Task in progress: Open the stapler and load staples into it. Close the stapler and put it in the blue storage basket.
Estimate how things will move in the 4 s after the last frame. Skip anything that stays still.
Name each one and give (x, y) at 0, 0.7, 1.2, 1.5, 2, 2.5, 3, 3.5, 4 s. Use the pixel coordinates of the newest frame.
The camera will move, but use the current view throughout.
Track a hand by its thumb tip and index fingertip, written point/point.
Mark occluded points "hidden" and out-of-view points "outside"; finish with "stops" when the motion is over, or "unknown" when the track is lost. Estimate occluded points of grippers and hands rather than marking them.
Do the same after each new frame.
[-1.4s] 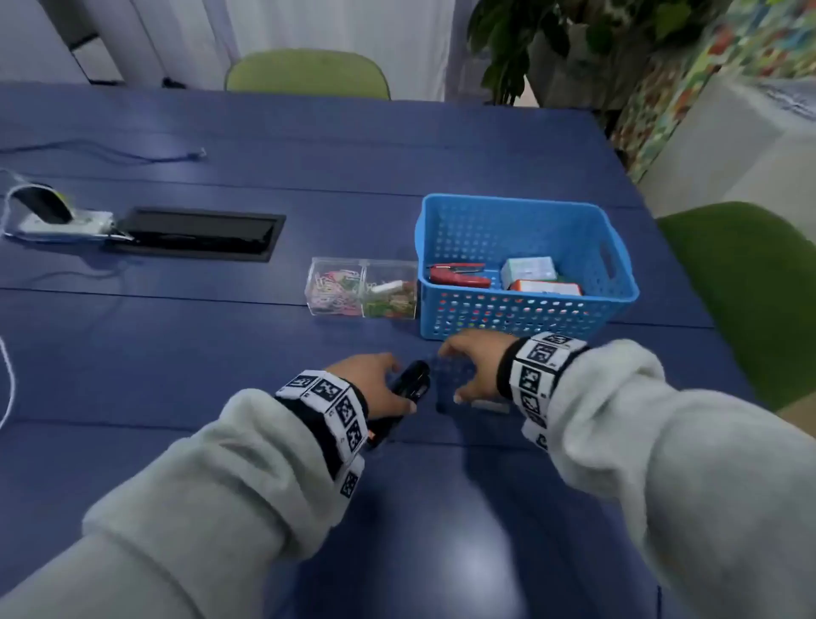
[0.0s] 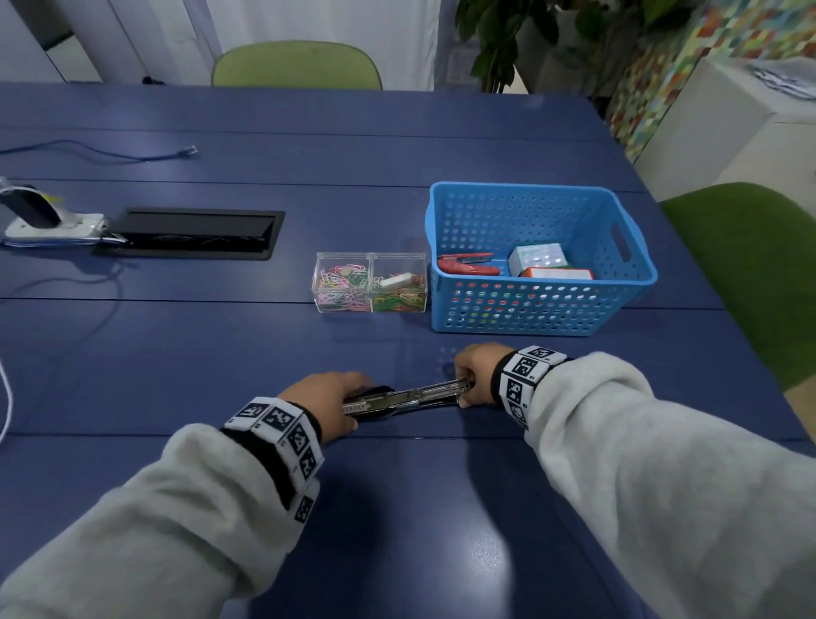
black stapler: (405, 400) (430, 396) (434, 395) (429, 398) (427, 399) (426, 398) (418, 390) (454, 370) (466, 368)
silver strip of staples: hidden (505, 395) (479, 365) (461, 384) (460, 386) (459, 389) hidden hidden hidden
left hand: (355, 421)/(371, 388) (387, 410)/(431, 378) (387, 407)/(436, 380) (392, 407)/(439, 381) (392, 408)/(440, 381) (386, 411)/(420, 370) (366, 405)/(365, 383) (443, 374)/(444, 348) (468, 381)/(466, 351)
right hand: (457, 403)/(462, 382) (508, 405)/(511, 385) (489, 374)/(481, 364) (468, 390)/(466, 388) (465, 389)/(462, 388) (464, 397)/(464, 389) (476, 386)/(480, 378) (474, 375)/(479, 369) (458, 348)/(470, 357)

